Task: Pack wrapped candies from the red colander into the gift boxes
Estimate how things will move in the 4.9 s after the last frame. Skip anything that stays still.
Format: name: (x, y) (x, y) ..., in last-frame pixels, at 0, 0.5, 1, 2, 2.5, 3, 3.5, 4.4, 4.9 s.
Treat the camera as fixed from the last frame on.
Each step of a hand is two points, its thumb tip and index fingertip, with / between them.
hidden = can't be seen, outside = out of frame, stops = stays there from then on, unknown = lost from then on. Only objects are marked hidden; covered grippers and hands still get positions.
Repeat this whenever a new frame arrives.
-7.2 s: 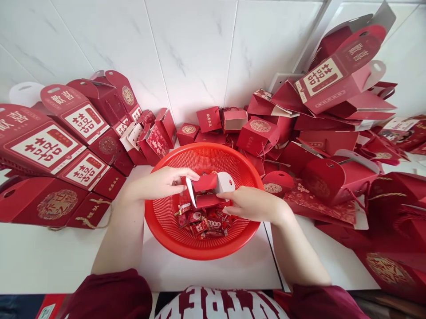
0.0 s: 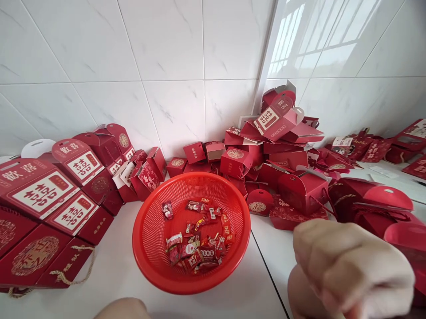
red gift box with double-happiness label: (268, 121) (268, 121) (268, 121) (182, 140) (207, 135) stops
red floral gift pouch: hidden hidden hidden hidden hidden hidden (194, 181) (194, 212) (197, 223)
right hand: outside (267, 163)/(261, 164) (277, 108)/(315, 103) (198, 131)/(201, 132) (219, 126)/(216, 117) unknown

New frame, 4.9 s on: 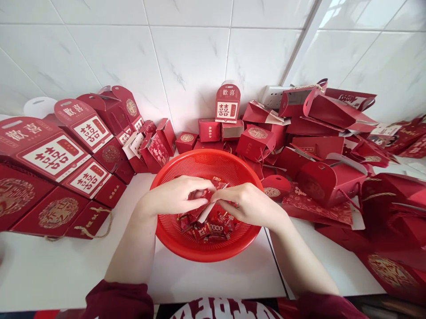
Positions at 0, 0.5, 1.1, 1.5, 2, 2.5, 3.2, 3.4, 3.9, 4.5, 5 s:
red floral gift pouch: (208, 202) (208, 184) (211, 183) (213, 184) (213, 183) (206, 177) (196, 158) (195, 160) (199, 175) (203, 173) (206, 174)
red wrapped candy: hidden hidden hidden hidden hidden hidden hidden hidden hidden (218, 200) (213, 168)
left hand: (207, 200)/(214, 197) (208, 193)/(220, 168) (208, 186)/(221, 167) (208, 185)/(217, 178) (206, 184)/(200, 190) (194, 181)/(196, 179) (189, 167)/(186, 150) (192, 168)/(188, 152) (197, 171)/(196, 173) (202, 179)/(210, 169) (205, 184)/(204, 174)
right hand: (222, 202)/(213, 205) (222, 188)/(219, 187) (227, 183)/(221, 185) (228, 183)/(220, 185) (232, 179)/(223, 181) (233, 176)/(223, 171) (208, 197)/(202, 191) (187, 190)/(185, 187) (202, 220)/(185, 220) (212, 206)/(209, 206) (222, 172)/(217, 164)

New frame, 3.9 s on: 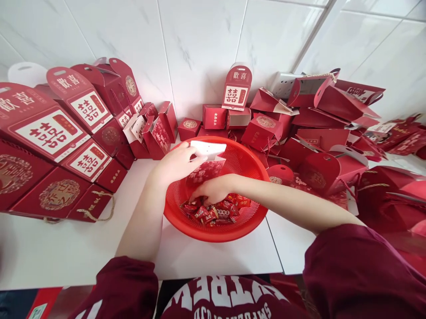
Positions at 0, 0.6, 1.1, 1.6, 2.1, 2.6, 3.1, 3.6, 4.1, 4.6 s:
red floral gift pouch: (207, 160) (211, 158) (214, 159) (206, 160) (210, 157) (211, 160) (219, 166) (221, 167) (210, 157) (212, 156)
red wrapped candy: hidden (226, 185) (225, 152) hidden hidden hidden hidden hidden hidden hidden
orange-red wrapped candy: hidden hidden hidden hidden hidden (226, 176) (283, 157) hidden hidden hidden
left hand: (205, 155)/(202, 158) (210, 164)/(218, 155) (214, 169)/(212, 160) (206, 154)/(201, 152) (209, 167)/(208, 155) (210, 166)/(212, 157) (207, 173)/(217, 165) (211, 174)/(217, 165) (203, 154)/(200, 162) (207, 154)/(206, 161)
right hand: (207, 204)/(189, 205) (221, 191)/(217, 191) (235, 157)/(230, 148) (247, 196)/(244, 198) (239, 204)/(232, 206) (232, 173)/(227, 178) (286, 166)/(279, 153) (243, 169)/(230, 169) (240, 185)/(242, 193) (243, 191)/(238, 196)

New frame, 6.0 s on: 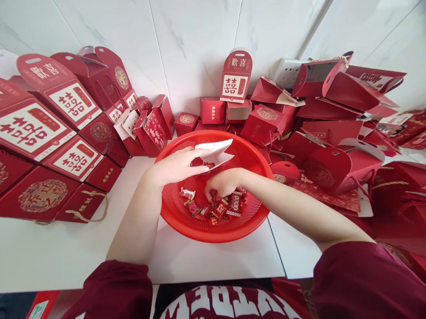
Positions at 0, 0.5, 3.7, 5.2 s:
red floral gift pouch: (214, 156) (214, 156) (212, 165) (213, 139)
left hand: (211, 167)/(218, 151) (210, 167)/(218, 152) (201, 175)/(214, 162) (221, 153)/(211, 167)
right hand: (221, 198)/(211, 204) (220, 198)/(215, 204) (186, 192)/(186, 195) (223, 175)/(228, 169)

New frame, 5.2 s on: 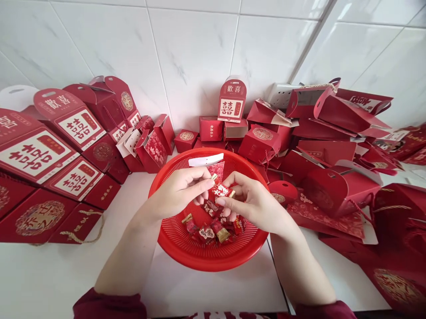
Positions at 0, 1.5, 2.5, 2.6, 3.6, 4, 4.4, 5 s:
red and white wrapped candy with gold ends: (222, 191) (208, 193) (210, 176) (211, 177) (218, 187) (215, 188) (214, 185) (221, 190)
left hand: (216, 182)/(207, 194) (216, 207)/(221, 176) (215, 180)/(214, 159) (215, 182)/(216, 160) (217, 191)/(222, 191) (221, 194)/(231, 180) (215, 188)/(228, 179) (207, 194)/(219, 170)
right hand: (217, 204)/(224, 196) (226, 210)/(216, 192) (226, 188)/(222, 188) (222, 190)/(221, 189) (221, 190)/(220, 205) (223, 189)/(223, 207) (221, 189)/(222, 211) (233, 194)/(239, 198)

